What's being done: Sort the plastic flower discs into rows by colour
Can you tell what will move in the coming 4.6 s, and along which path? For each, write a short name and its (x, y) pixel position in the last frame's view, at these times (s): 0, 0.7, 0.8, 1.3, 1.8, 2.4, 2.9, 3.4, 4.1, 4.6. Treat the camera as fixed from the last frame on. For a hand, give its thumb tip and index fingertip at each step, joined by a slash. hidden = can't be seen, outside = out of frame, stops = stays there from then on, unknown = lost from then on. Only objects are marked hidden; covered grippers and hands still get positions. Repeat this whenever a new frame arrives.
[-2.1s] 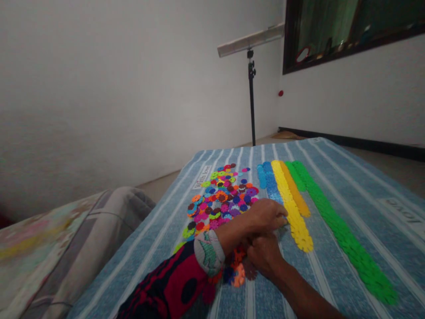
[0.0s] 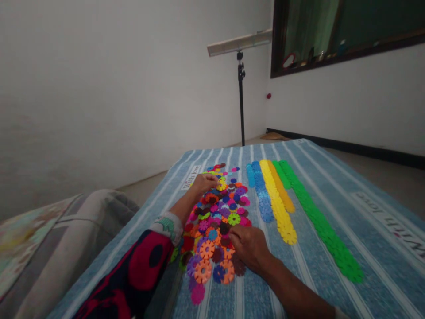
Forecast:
blue flower disc: (217, 181) (241, 199) (245, 202) (270, 221) stops
orange flower disc: (207, 250) (207, 250) (207, 250) (207, 250) (207, 250) (207, 250) (207, 250) (206, 259) (205, 247) (205, 247)
left hand: (219, 184)/(218, 184) (288, 228)/(293, 227) (279, 224)/(282, 222) (187, 211)/(191, 211) (178, 215)/(181, 214) (186, 211)/(189, 208) (184, 210)/(188, 208) (182, 210)/(186, 207) (193, 215)/(196, 207) unknown
right hand: (233, 234)/(231, 240) (237, 239)/(230, 234) (237, 240)/(230, 237) (235, 238)/(233, 243) (236, 234)/(237, 230) (233, 240)/(230, 237) (233, 240)/(232, 234) (214, 262)/(211, 242) (229, 230)/(225, 231) (235, 226)/(234, 223)

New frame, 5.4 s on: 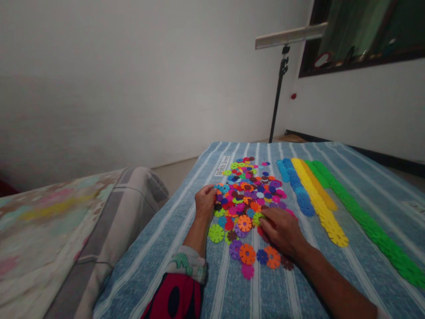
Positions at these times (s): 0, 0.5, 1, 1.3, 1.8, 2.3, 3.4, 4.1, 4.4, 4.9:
light blue flower disc: (224, 189) hidden hidden hidden hidden hidden (225, 188) (242, 190) (263, 204) (312, 206)
blue flower disc: hidden hidden (256, 208) (258, 209) (313, 206) (310, 209) (312, 210) (312, 210) (312, 210) hidden
left hand: (218, 189)/(218, 186) (229, 193)/(231, 189) (251, 208)/(258, 204) (254, 209)/(259, 206) (237, 195)/(240, 193) unknown
right hand: (263, 218)/(261, 221) (265, 212)/(261, 216) (260, 212)/(256, 212) (263, 211)/(259, 214) (315, 202)/(314, 205) (316, 206)/(313, 209) (281, 209)/(278, 215) (280, 206)/(276, 209) (274, 207)/(270, 201) (310, 198)/(307, 203)

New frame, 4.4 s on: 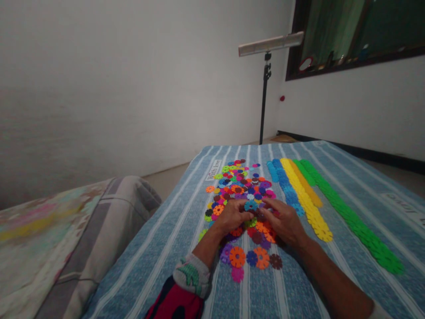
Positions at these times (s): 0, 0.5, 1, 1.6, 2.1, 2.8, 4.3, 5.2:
light blue flower disc: (251, 206) (299, 205) (299, 211) stops
left hand: (255, 218)/(257, 214) (236, 204)/(240, 201) (218, 198)/(221, 197) (221, 210)/(220, 208) (221, 209)/(219, 209) (221, 204)/(218, 209) (233, 226)/(229, 223) (240, 227)/(241, 221)
right hand: (263, 209)/(259, 203) (298, 198)/(295, 203) (304, 205)/(301, 207) (256, 227)/(254, 218) (254, 229)/(254, 229) (254, 225)/(256, 229) (238, 241)/(238, 225) (246, 230)/(248, 223)

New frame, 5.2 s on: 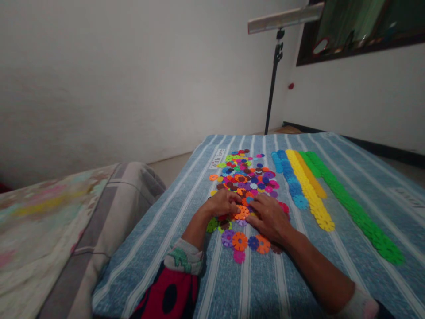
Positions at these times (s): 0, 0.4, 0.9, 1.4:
orange flower disc: (242, 213) (242, 213) (232, 201) (235, 205)
left hand: (242, 214)/(242, 209) (240, 215)/(241, 213) (235, 202)/(228, 200) (241, 206)/(231, 203)

